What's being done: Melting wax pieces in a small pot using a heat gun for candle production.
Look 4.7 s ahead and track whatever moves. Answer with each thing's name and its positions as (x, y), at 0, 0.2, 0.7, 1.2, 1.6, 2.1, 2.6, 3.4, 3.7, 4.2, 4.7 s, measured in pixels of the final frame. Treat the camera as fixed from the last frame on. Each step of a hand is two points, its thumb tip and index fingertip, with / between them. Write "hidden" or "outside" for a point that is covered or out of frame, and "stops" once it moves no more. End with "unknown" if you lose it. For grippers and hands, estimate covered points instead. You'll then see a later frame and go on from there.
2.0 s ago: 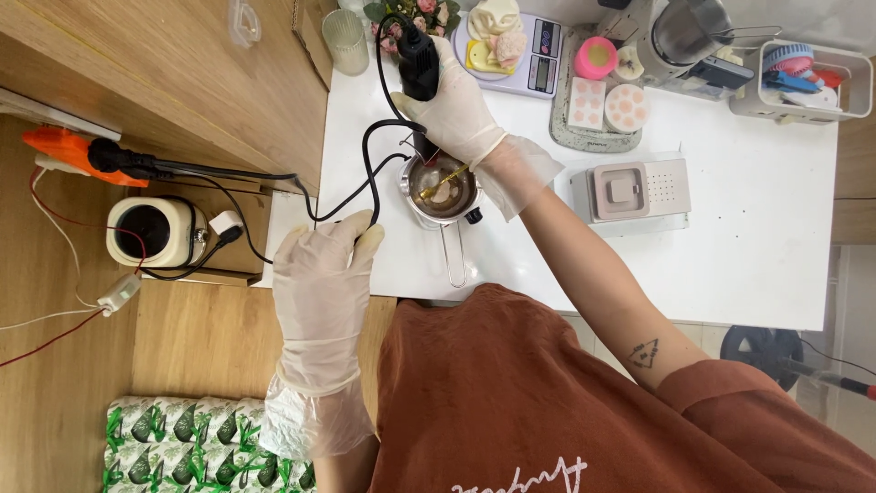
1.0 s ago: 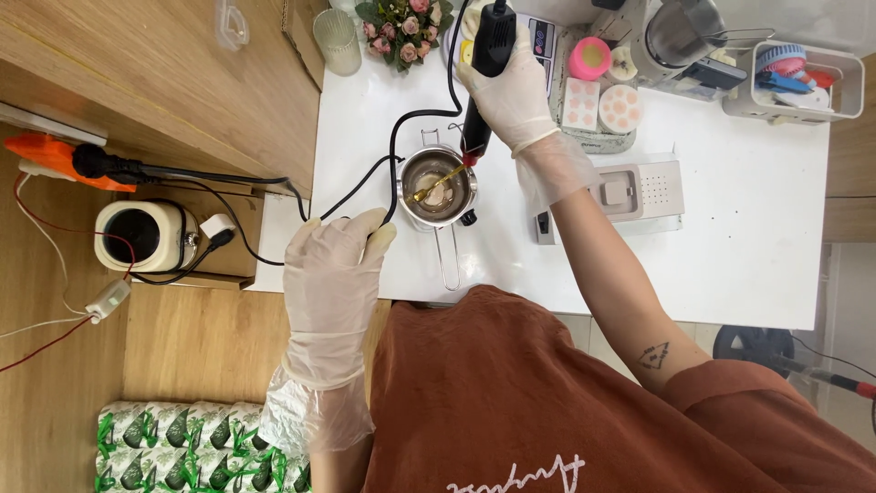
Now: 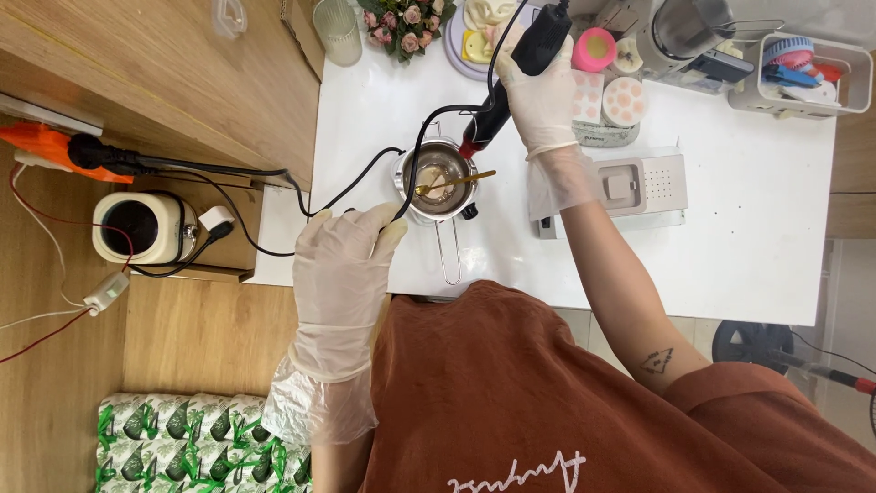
black heat gun with red nozzle: (513, 79) (514, 78) (511, 78) (509, 73) (516, 83) (553, 133) (506, 147) (493, 151) (498, 152) (483, 149) (479, 141)
left hand: (402, 225)/(391, 210) (403, 225)/(393, 210) (404, 228)/(393, 213) (401, 229)/(390, 214) (403, 229)/(391, 216) (409, 231)/(399, 218) (401, 238)/(392, 223) (398, 242)/(389, 229) stops
right hand: (498, 52)/(537, 29) (497, 45)/(547, 23) (496, 50)/(535, 24) (496, 44)/(541, 19) (500, 59)/(548, 32) (528, 124)/(560, 102) (482, 148)/(512, 119) (468, 152)/(496, 126) (475, 151)/(502, 126) (458, 148)/(486, 120) (464, 130)/(496, 111)

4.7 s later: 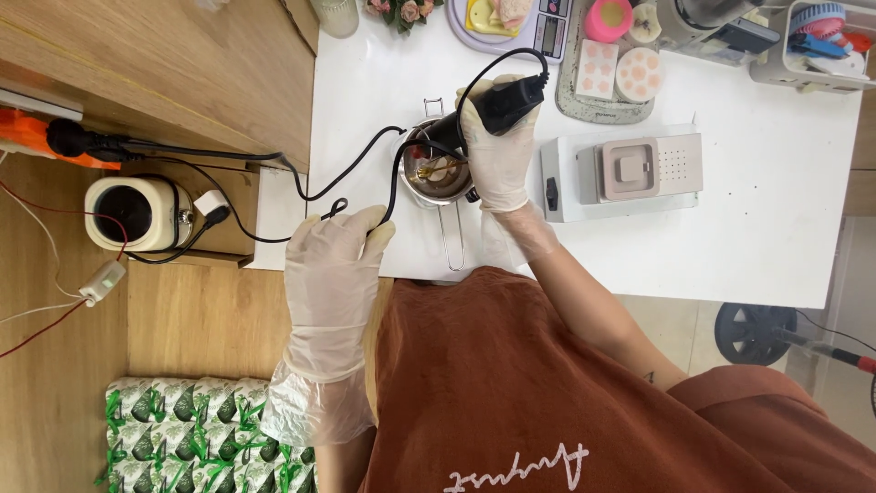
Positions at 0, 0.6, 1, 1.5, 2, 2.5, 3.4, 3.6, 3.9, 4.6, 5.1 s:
black heat gun with red nozzle: (479, 118) (478, 115) (503, 121) (489, 141) (486, 145) (479, 152) (494, 262) (480, 278) (472, 271) (456, 271) (465, 267)
left hand: (391, 227)/(379, 214) (392, 225)/(381, 213) (398, 225)/(386, 213) (393, 228)/(382, 215) (394, 230)/(383, 217) (397, 232)/(385, 219) (404, 262)/(397, 247) (401, 275)/(392, 257) (395, 282)/(385, 268) (396, 282)/(386, 270) (399, 277)/(389, 263)
right hand: (463, 106)/(498, 85) (457, 105)/(489, 82) (475, 117)/(504, 93) (460, 140)/(487, 110) (454, 147)/(484, 117) (448, 156)/(477, 123) (481, 273)/(494, 248) (476, 294)/(473, 289) (465, 292)/(463, 291) (449, 295)/(447, 296) (458, 290)/(455, 288)

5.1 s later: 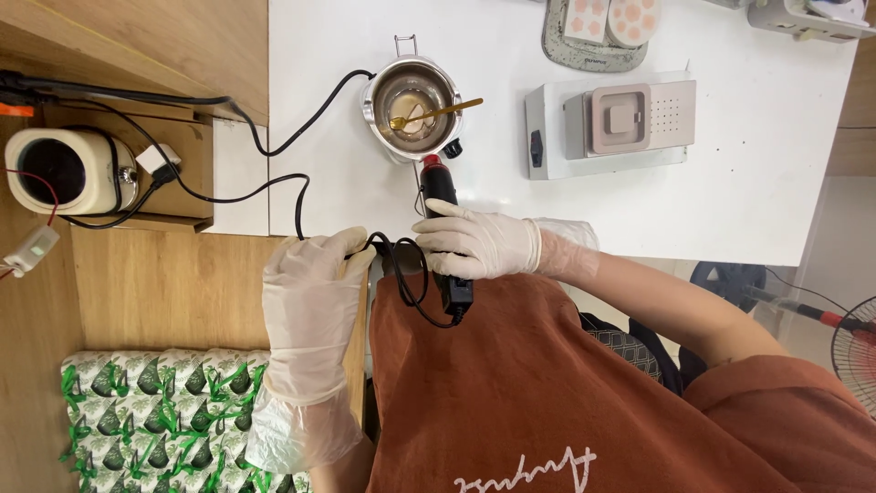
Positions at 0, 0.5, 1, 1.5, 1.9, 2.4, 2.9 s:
black heat gun with red nozzle: (445, 236) (541, 184) (537, 246) (528, 276) (546, 263) (542, 193) (537, 135)
small gold spoon: (435, 112) (435, 112) (435, 112) (417, 111) (400, 110) (379, 108) (377, 119)
left hand: (372, 250)/(360, 234) (423, 216)/(392, 192) (428, 169)/(442, 153) (481, 112)/(473, 85) (476, 101)/(460, 94) (359, 119)/(355, 108) (352, 136)/(347, 125)
right hand: (438, 260)/(435, 259) (515, 179)/(552, 165) (520, 272)/(541, 266) (510, 309)/(541, 305) (505, 288)/(551, 281) (497, 211)/(555, 184) (513, 133)/(557, 103)

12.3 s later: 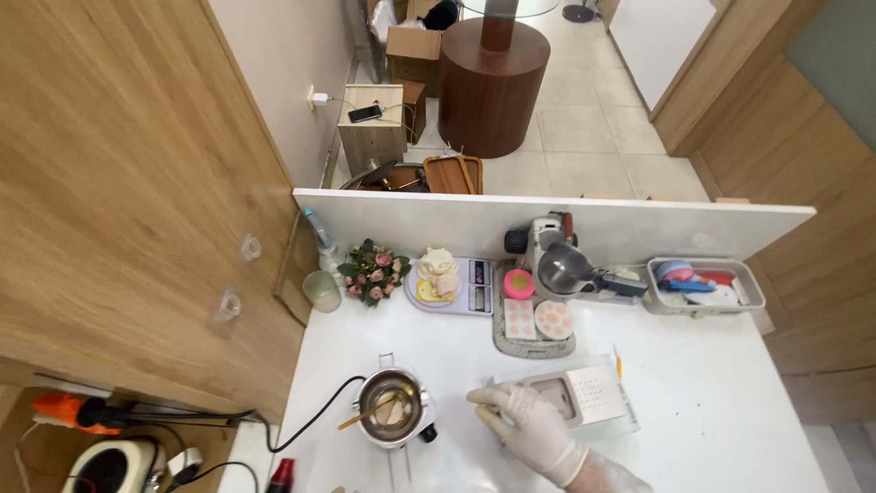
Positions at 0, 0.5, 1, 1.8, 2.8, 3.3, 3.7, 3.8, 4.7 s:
right hand: (483, 414)/(476, 399) (531, 429)/(522, 415) (448, 481)/(440, 467) outside outside outside/(503, 485) outside outside outside

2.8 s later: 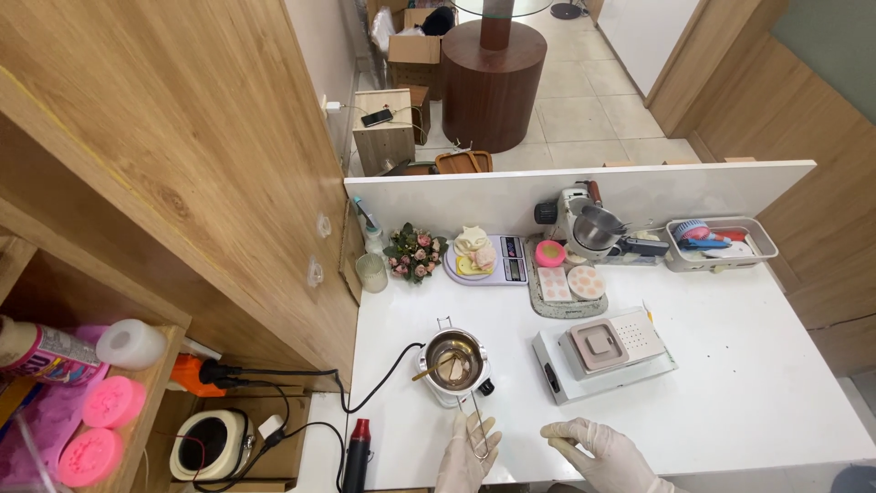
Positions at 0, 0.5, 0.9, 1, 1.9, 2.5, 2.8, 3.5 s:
right hand: (551, 448)/(544, 431) (559, 424)/(557, 414) (616, 435)/(614, 431) (639, 458)/(636, 452) (665, 465)/(662, 463) (655, 420)/(642, 409) (630, 444)/(614, 434) (596, 483)/(580, 471)

